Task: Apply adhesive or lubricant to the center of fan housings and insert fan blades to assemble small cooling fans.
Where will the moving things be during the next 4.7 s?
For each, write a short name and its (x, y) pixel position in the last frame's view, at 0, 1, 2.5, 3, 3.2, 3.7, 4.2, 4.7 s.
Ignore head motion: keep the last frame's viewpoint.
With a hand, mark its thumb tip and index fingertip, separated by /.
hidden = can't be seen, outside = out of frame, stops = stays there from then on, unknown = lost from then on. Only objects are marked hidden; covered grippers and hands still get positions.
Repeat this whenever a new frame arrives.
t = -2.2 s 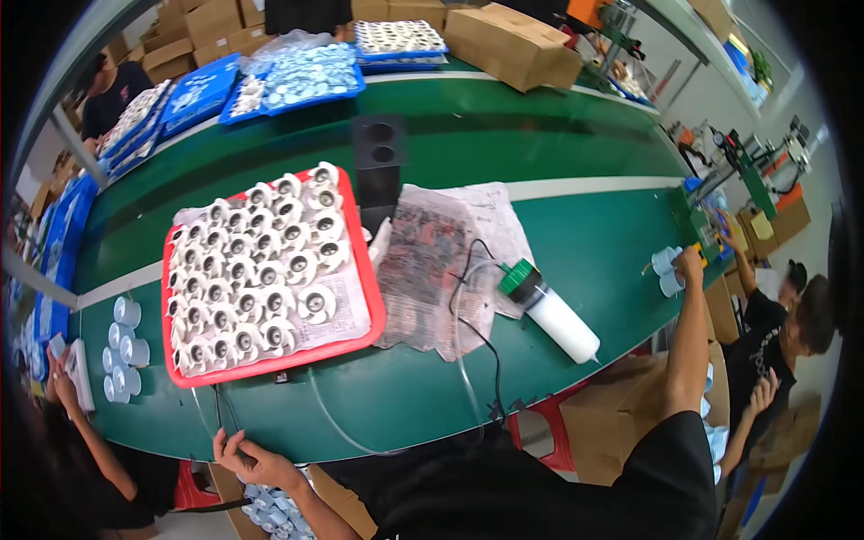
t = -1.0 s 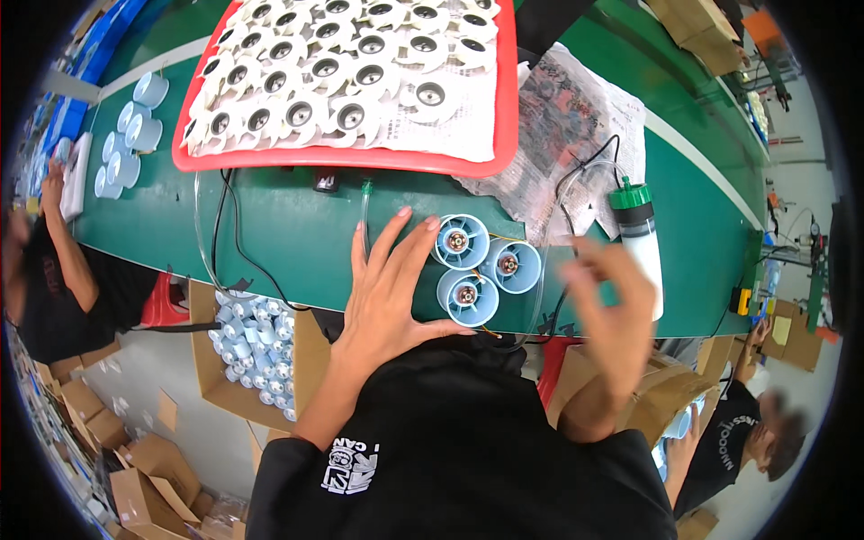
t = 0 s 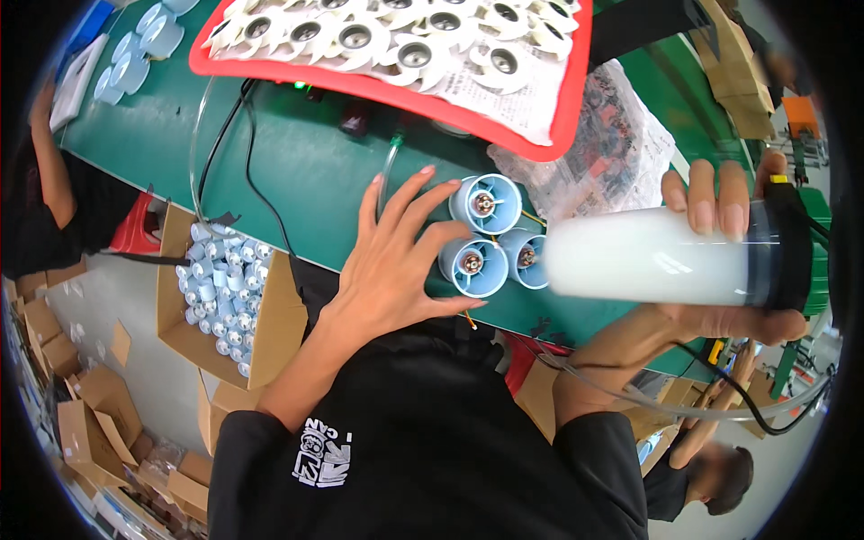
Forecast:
white glue syringe with green cap: (682, 256) (624, 236) (643, 217) (640, 213) (640, 214) (659, 221) (670, 263) (665, 263)
right hand: (786, 359)/(760, 142) (749, 315)/(698, 119) (760, 298)/(729, 150) (758, 301)/(715, 166) (758, 303)/(718, 162) (766, 310)/(746, 166) (759, 330)/(746, 203) (753, 334)/(739, 202)

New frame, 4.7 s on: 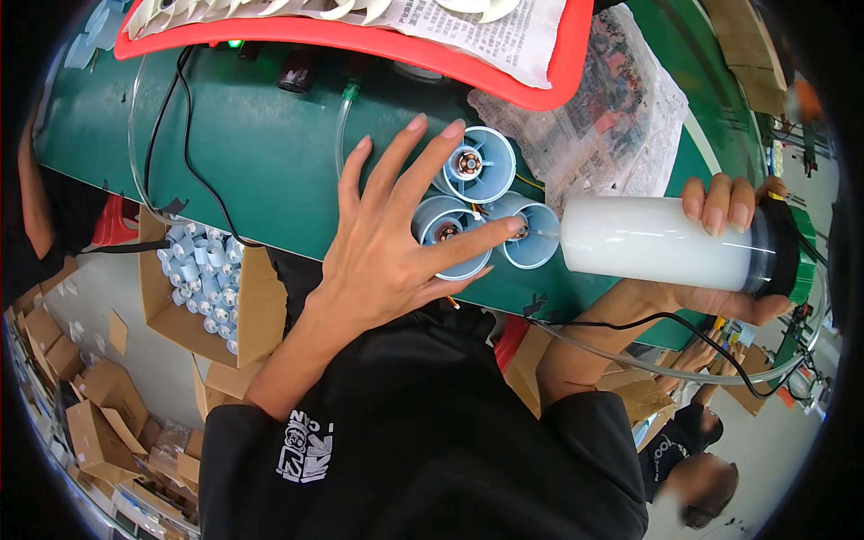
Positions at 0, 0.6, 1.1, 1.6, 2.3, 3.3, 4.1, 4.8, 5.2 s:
white glue syringe with green cap: (684, 243) (685, 241) (682, 232) (680, 227) (682, 230) (681, 231) (705, 263) (666, 253) (666, 253)
light blue fan housing: (451, 238) (451, 238) (451, 238) (451, 238) (451, 238) (451, 238) (461, 238) (451, 220) (447, 239)
right hand: (774, 340)/(773, 182) (779, 329)/(772, 181) (779, 317)/(769, 171) (777, 313)/(759, 167) (781, 318)/(768, 167) (778, 316)/(762, 163) (717, 212)/(732, 213) (613, 80)/(624, 39) (509, 40)/(499, 23)

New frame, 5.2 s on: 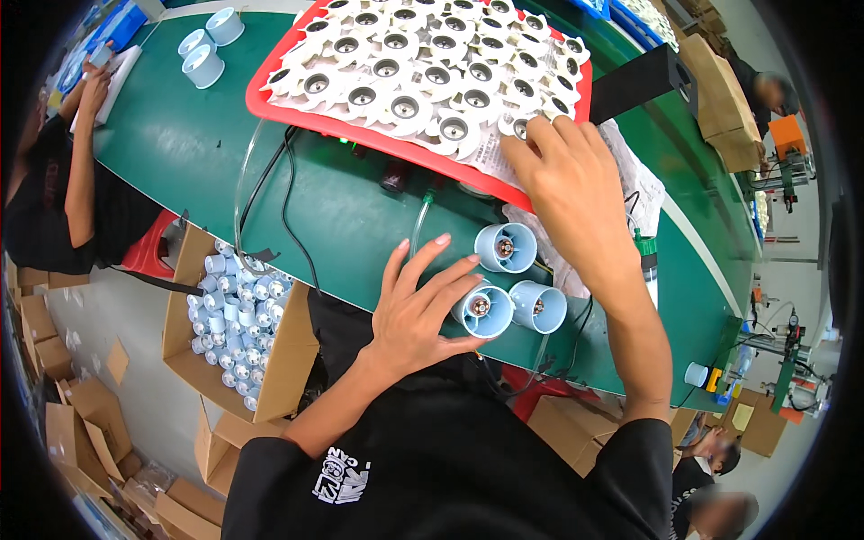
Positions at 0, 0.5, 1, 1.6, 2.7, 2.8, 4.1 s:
light blue fan housing: (483, 309) (460, 282) (455, 300) (440, 298) (360, 218) stops
light blue fan housing: (506, 247) (506, 247) (506, 247) (506, 247) (491, 268) (487, 270) (483, 285)
white fan blade: (520, 128) (549, 159) (457, 300) (440, 296) (361, 216) stops
white fan blade: (559, 105) (559, 105) (559, 105) (559, 105) (556, 116) (556, 118) (484, 284)
left hand: (482, 324)/(470, 280) (461, 302)/(451, 255) (460, 319)/(451, 263) (440, 315)/(429, 257) (483, 294)/(484, 239) (475, 297)/(479, 245) (474, 309)/(476, 252)
right hand: (532, 169)/(527, 158) (560, 179)/(568, 170) (481, 297)/(485, 293) (479, 336)/(496, 335) (566, 157)/(559, 143) (566, 163)/(562, 150) (503, 279)/(511, 277)

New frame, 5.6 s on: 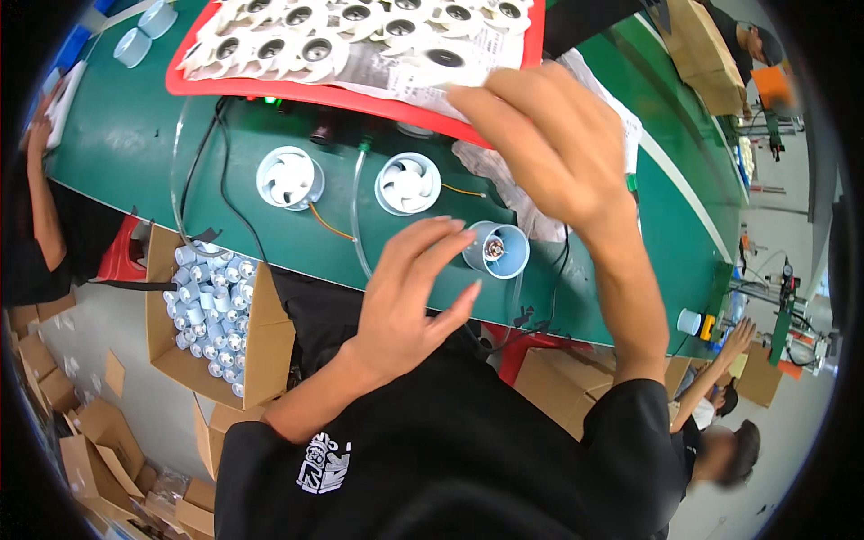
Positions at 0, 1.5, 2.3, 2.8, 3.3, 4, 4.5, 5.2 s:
light blue fan housing: (290, 178) (290, 178) (290, 178) (290, 178) (302, 180) (324, 169) (177, 165) (115, 75)
light blue fan housing: (408, 184) (408, 184) (392, 213) (309, 228) (314, 239) (320, 232) (193, 235) (128, 90)
light blue fan housing: (497, 250) (501, 261) (253, 222) hidden hidden hidden hidden hidden
white fan blade: (288, 177) (288, 177) (288, 177) (288, 177) (298, 178) (325, 164) (170, 162) hidden
white fan blade: (406, 184) (406, 184) (394, 209) (307, 226) (312, 238) (307, 228) (192, 230) hidden
white fan blade: (445, 62) (500, 260) (259, 221) hidden hidden hidden hidden hidden
left hand: (468, 286)/(467, 234) (484, 289)/(495, 229) (277, 247)/(246, 221) (289, 229)/(296, 186) (293, 228)/(292, 207) (287, 219)/(300, 193) (165, 242)/(155, 211) (113, 92)/(113, 80)
right hand: (496, 133)/(472, 97) (546, 286)/(555, 283) (404, 259)/(410, 238) (344, 286)/(338, 242) (470, 259)/(467, 243) (696, 494)/(734, 483) (711, 531)/(751, 503) (552, 166)/(539, 160)

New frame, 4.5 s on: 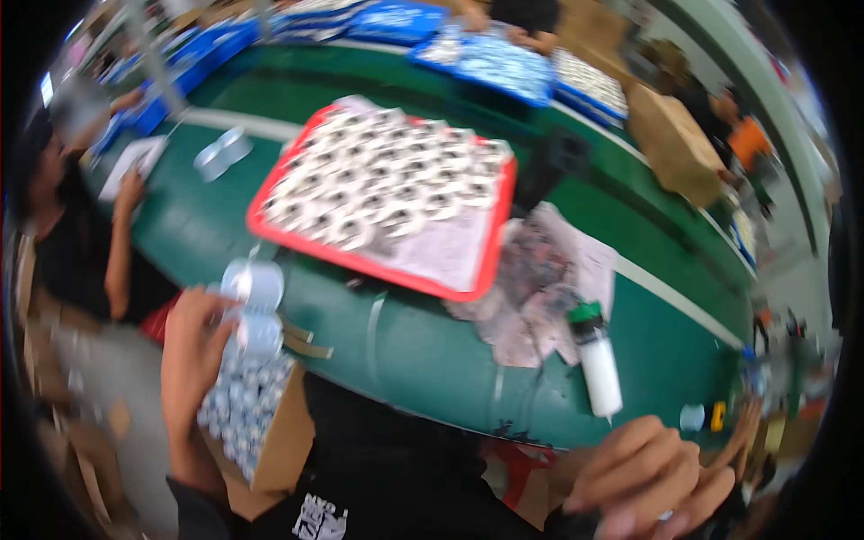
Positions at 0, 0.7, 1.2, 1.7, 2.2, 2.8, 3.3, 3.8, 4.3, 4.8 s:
light blue fan housing: (252, 285) (188, 181) hidden hidden hidden (189, 178) stops
light blue fan housing: (258, 332) (199, 200) hidden hidden hidden (197, 195) stops
light blue fan housing: hidden hidden hidden hidden hidden (475, 347) (428, 352) (421, 365) (401, 369) (411, 368)
light blue fan housing: hidden hidden hidden hidden hidden (489, 382) (453, 363) (462, 367) (459, 367) (473, 364)
left hand: (231, 331)/(229, 309) (184, 194)/(184, 183) (205, 183)/(202, 171) (355, 358)/(351, 369) (362, 356)/(360, 370) (422, 390)/(410, 334) (430, 375)/(419, 327) (419, 387)/(420, 337) (419, 388)/(404, 343) (423, 386)/(411, 340)
right hand: outside/(684, 519) (516, 303)/(504, 300) (499, 322)/(490, 313) (660, 304)/(667, 288) (701, 419)/(704, 418) (509, 372)/(496, 364) (464, 382)/(482, 330) (463, 404)/(455, 359) (457, 395)/(486, 353) (457, 369)/(497, 355)

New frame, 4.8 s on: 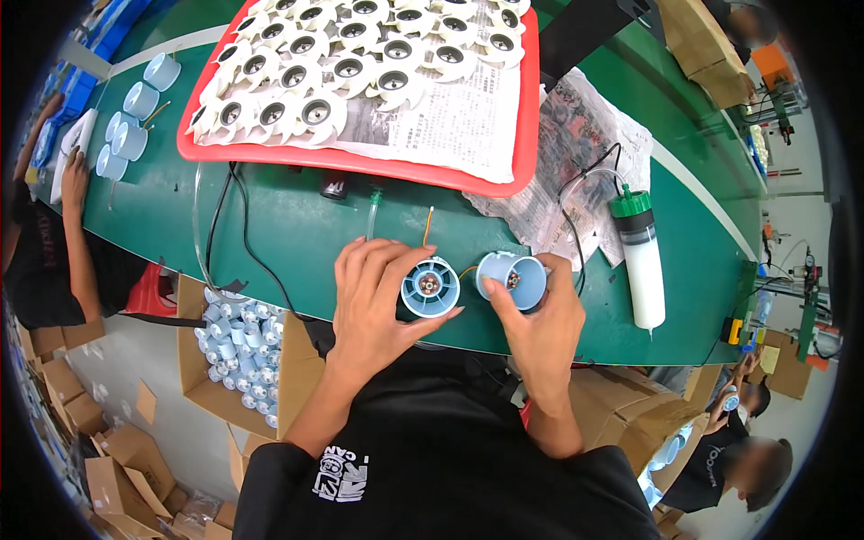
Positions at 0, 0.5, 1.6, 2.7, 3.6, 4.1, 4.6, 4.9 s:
white glue syringe with green cap: (641, 259) (641, 259) (598, 233) (578, 252) (634, 252) (625, 255) stops
light blue fan housing: (429, 286) (433, 284) (441, 271) (445, 272) (434, 273) stops
light blue fan housing: (513, 281) (489, 274) (481, 275) hidden (494, 273) (493, 273) (491, 275) hidden
left hand: (446, 306)/(425, 251) (443, 302)/(428, 248) (445, 293)/(427, 236) (446, 301)/(433, 238) (477, 305)/(471, 254) stops
right hand: (488, 283)/(537, 262) (482, 315)/(521, 263) (756, 259)/(668, 109) (725, 351)/(657, 149) (759, 317)/(706, 163) (756, 315)/(680, 209) (750, 337)/(696, 178) (752, 330)/(695, 166)

